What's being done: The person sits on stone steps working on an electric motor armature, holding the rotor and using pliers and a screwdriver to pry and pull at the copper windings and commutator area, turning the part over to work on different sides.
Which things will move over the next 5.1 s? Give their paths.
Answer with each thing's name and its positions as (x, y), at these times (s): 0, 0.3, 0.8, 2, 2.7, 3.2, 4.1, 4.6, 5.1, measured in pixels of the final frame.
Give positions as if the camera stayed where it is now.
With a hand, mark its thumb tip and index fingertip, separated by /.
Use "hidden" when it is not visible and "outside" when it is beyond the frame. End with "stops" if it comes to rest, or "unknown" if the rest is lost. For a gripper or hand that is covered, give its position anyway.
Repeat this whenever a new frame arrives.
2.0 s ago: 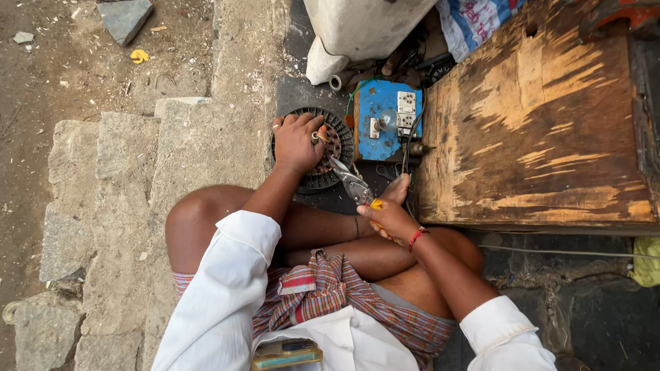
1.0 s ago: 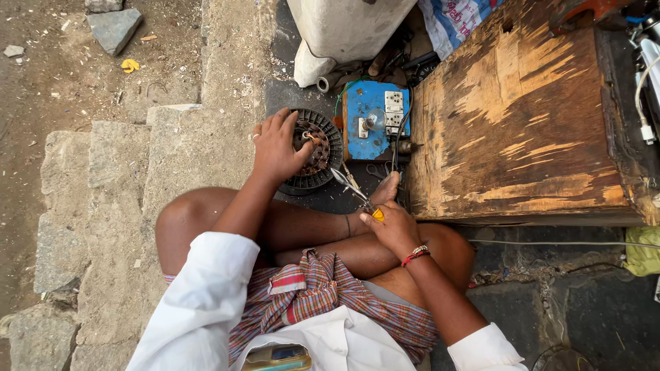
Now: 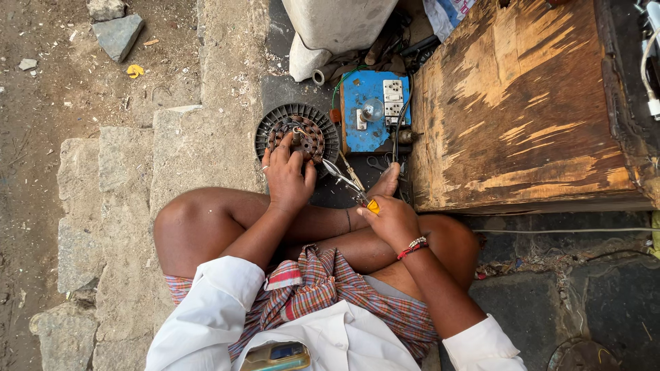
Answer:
yellow-handled cutting pliers: (354, 188) (352, 189) (351, 188) (345, 176) (348, 172) (347, 170) (343, 182) (343, 178) (343, 174)
left hand: (310, 165)/(303, 159) (317, 168)/(308, 158) (315, 166)/(308, 160) (315, 164)/(310, 162) (315, 166)/(310, 161) (316, 164)/(311, 160) (313, 168)/(308, 164) (314, 168)/(309, 163) (298, 143)/(288, 118)
right hand: (358, 210)/(371, 208) (358, 210)/(371, 210) (359, 211)/(367, 201) (353, 196)/(357, 180) (357, 186)/(358, 173) (346, 189)/(350, 183) (355, 209)/(366, 203) (348, 201)/(351, 198) (349, 199)/(360, 197)

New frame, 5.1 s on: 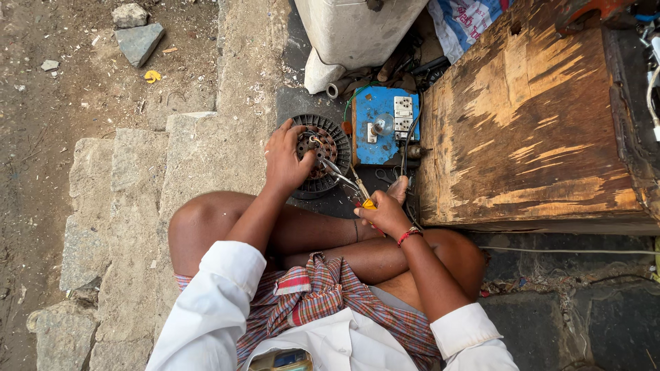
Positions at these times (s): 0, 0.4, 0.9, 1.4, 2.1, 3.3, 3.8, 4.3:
yellow-handled cutting pliers: (352, 185) (353, 184) (356, 186) (355, 184) (363, 182) (361, 197) (353, 206) (348, 206)
left hand: (310, 153)/(302, 129) (321, 149)/(313, 127) (324, 143)/(315, 126) (323, 142)/(314, 126) (320, 140)/(313, 125) (326, 182)/(316, 167) (319, 178)/(314, 172) (315, 178)/(311, 174)
right hand: (356, 210)/(367, 209) (355, 205)/(368, 201) (362, 199)/(375, 201) (354, 203)/(366, 212) (379, 187)/(384, 191) (360, 218)/(374, 224) (353, 227)/(370, 231) (349, 226)/(365, 227)

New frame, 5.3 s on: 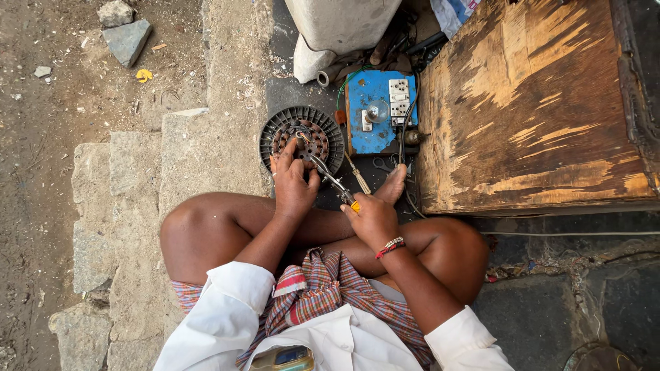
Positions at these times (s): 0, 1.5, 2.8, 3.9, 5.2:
copper-wound motor armature in black finned housing: (301, 142) (304, 141) (315, 152) stops
yellow-handled cutting pliers: (338, 187) (340, 188) (367, 168) (363, 188) (374, 184)
left hand: (312, 171)/(307, 170) (314, 171)/(311, 167) (328, 181)/(320, 171) (322, 174)/(315, 165) (386, 192)/(391, 188)
right hand: (342, 206)/(355, 204) (342, 210)/(345, 197) (363, 186)/(364, 193) (370, 213)/(379, 209) (387, 206)/(390, 196)

